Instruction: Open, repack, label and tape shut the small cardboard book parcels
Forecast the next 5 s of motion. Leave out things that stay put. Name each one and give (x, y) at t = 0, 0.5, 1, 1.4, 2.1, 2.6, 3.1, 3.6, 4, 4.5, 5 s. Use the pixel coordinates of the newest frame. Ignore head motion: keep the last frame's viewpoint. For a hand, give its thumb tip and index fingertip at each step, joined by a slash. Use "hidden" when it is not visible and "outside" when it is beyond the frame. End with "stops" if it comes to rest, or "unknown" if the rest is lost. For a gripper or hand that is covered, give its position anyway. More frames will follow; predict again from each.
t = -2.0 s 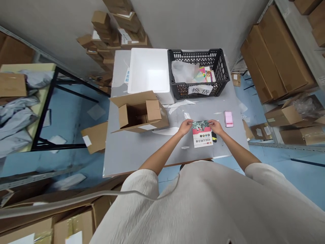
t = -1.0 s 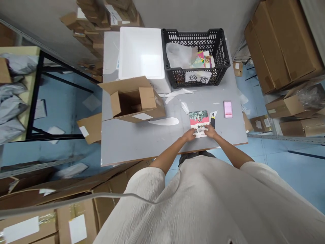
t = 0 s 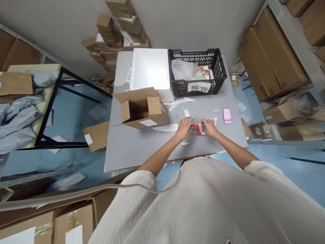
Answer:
pink and white book: (198, 129) (196, 126) (195, 124) (193, 119) (190, 123) (192, 124) (192, 123) (193, 123) (190, 121) (188, 115) (191, 96)
left hand: (191, 127)/(194, 120) (189, 126)/(190, 127) (190, 126)/(188, 127) (184, 123)/(182, 121) (188, 121)/(185, 122) (184, 119)/(184, 119) (191, 123)/(190, 121) (188, 120)/(189, 121) (183, 116)/(184, 118) (178, 109)/(180, 111) (182, 109)/(179, 111)
right hand: (205, 127)/(200, 124) (200, 123)/(196, 120) (200, 127)/(199, 126) (199, 121)/(198, 121) (189, 130)/(187, 126) (201, 124)/(201, 123) (198, 124)/(199, 122) (192, 129)/(189, 126) (200, 127)/(201, 121) (197, 126)/(199, 123) (197, 109)/(199, 106)

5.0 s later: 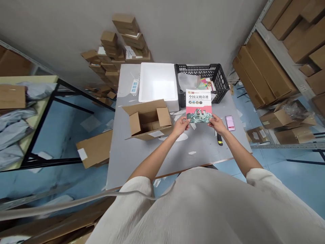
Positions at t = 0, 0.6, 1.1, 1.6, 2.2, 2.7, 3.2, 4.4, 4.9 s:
pink and white book: (199, 106) (192, 88) stops
open empty cardboard box: (149, 121) (149, 121) (149, 121) (149, 121) (149, 121) (152, 120) (156, 120) (177, 118) (231, 120)
left hand: (192, 119)/(189, 120) (186, 100)/(183, 98) (185, 107)/(182, 103) (183, 116)/(181, 112) (176, 125)/(176, 122) (150, 138)/(145, 130) (140, 139)/(130, 129) (161, 134)/(156, 123) (214, 130)/(213, 118)
right hand: (207, 118)/(207, 115) (202, 99)/(203, 96) (198, 106)/(198, 104) (196, 115)/(195, 113) (191, 122)/(190, 120) (181, 129)/(180, 124) (171, 129)/(172, 119) (193, 131)/(197, 121) (244, 139)/(247, 131)

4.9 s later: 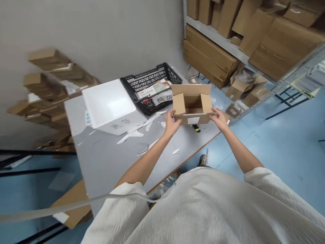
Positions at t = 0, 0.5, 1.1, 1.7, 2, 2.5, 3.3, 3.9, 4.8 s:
open empty cardboard box: (192, 105) (236, 100) (231, 113) hidden hidden hidden hidden hidden hidden
left hand: (181, 120)/(175, 111) (220, 108)/(218, 97) (215, 109)/(213, 100) (190, 120)/(189, 114) (169, 134)/(166, 127) (134, 167)/(131, 160) outside outside outside
right hand: (209, 116)/(210, 108) (244, 115)/(249, 109) (237, 113)/(238, 110) (208, 116)/(206, 114) (185, 125)/(185, 123) (149, 151)/(149, 148) (102, 229)/(105, 222) outside outside

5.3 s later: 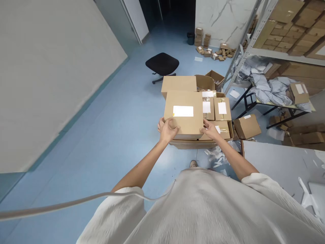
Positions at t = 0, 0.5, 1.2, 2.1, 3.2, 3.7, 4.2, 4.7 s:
large sealed cardboard box with white label: (184, 114) (227, 121) (291, 176) (299, 197) stops
left hand: (179, 127)/(173, 119) (212, 130)/(211, 122) (260, 169)/(262, 162) (261, 178)/(268, 179) (227, 147)/(229, 144) (195, 121)/(198, 117) (172, 103)/(172, 97) (169, 96)/(166, 90)
right hand: (200, 130)/(199, 117) (233, 143)/(234, 129) (277, 200)/(284, 188) (271, 215)/(281, 213) (247, 160)/(246, 155) (215, 126)/(213, 123) (191, 101)/(194, 95) (187, 96)/(192, 93)

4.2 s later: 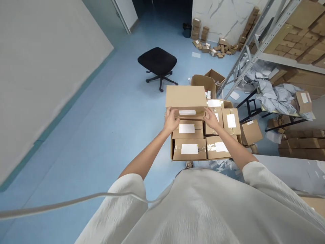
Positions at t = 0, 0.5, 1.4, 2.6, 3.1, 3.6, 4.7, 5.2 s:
large sealed cardboard box with white label: (186, 101) (186, 101) (238, 112) (283, 165) (285, 176) (286, 175) (288, 178) (288, 178)
left hand: (179, 118)/(178, 111) (175, 109)/(170, 102) (220, 120)/(222, 109) (267, 153)/(272, 151) (268, 160)/(272, 159) (264, 156)/(268, 155) (214, 135)/(216, 131) (205, 131)/(207, 127)
right hand: (201, 116)/(202, 108) (197, 110)/(200, 104) (248, 132)/(252, 126) (280, 183)/(283, 182) (277, 189)/(278, 191) (275, 181)/(276, 179) (231, 143)/(228, 138) (220, 134)/(218, 131)

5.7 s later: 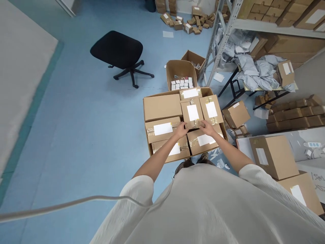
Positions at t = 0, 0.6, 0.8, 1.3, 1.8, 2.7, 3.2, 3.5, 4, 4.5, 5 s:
large sealed cardboard box with white label: (273, 157) (273, 157) (273, 157) (273, 157) (273, 157) (273, 157) (273, 157) (286, 151) (292, 158) (294, 162) (290, 161)
small taped cardboard parcel with white label: (192, 113) (192, 112) (192, 110) (196, 104) (230, 106) (258, 149) (265, 148) (267, 145) (272, 144) (279, 145) (275, 142)
left hand: (188, 129)/(188, 124) (190, 126)/(190, 124) (188, 124)/(189, 121) (187, 115)/(190, 112) (212, 117)/(216, 114) (243, 159)/(247, 151) (247, 156)/(252, 148) (250, 155)/(255, 146) (253, 151)/(259, 142) (260, 146)/(268, 140) (259, 142)/(262, 136)
right hand: (199, 127)/(199, 121) (198, 123)/(198, 123) (199, 121)/(198, 119) (206, 115)/(208, 111) (234, 123)/(236, 118) (256, 164)/(256, 159) (265, 164)/(265, 158) (272, 162)/(275, 157) (271, 164)/(273, 163) (271, 168)/(273, 165) (277, 170)/(281, 168)

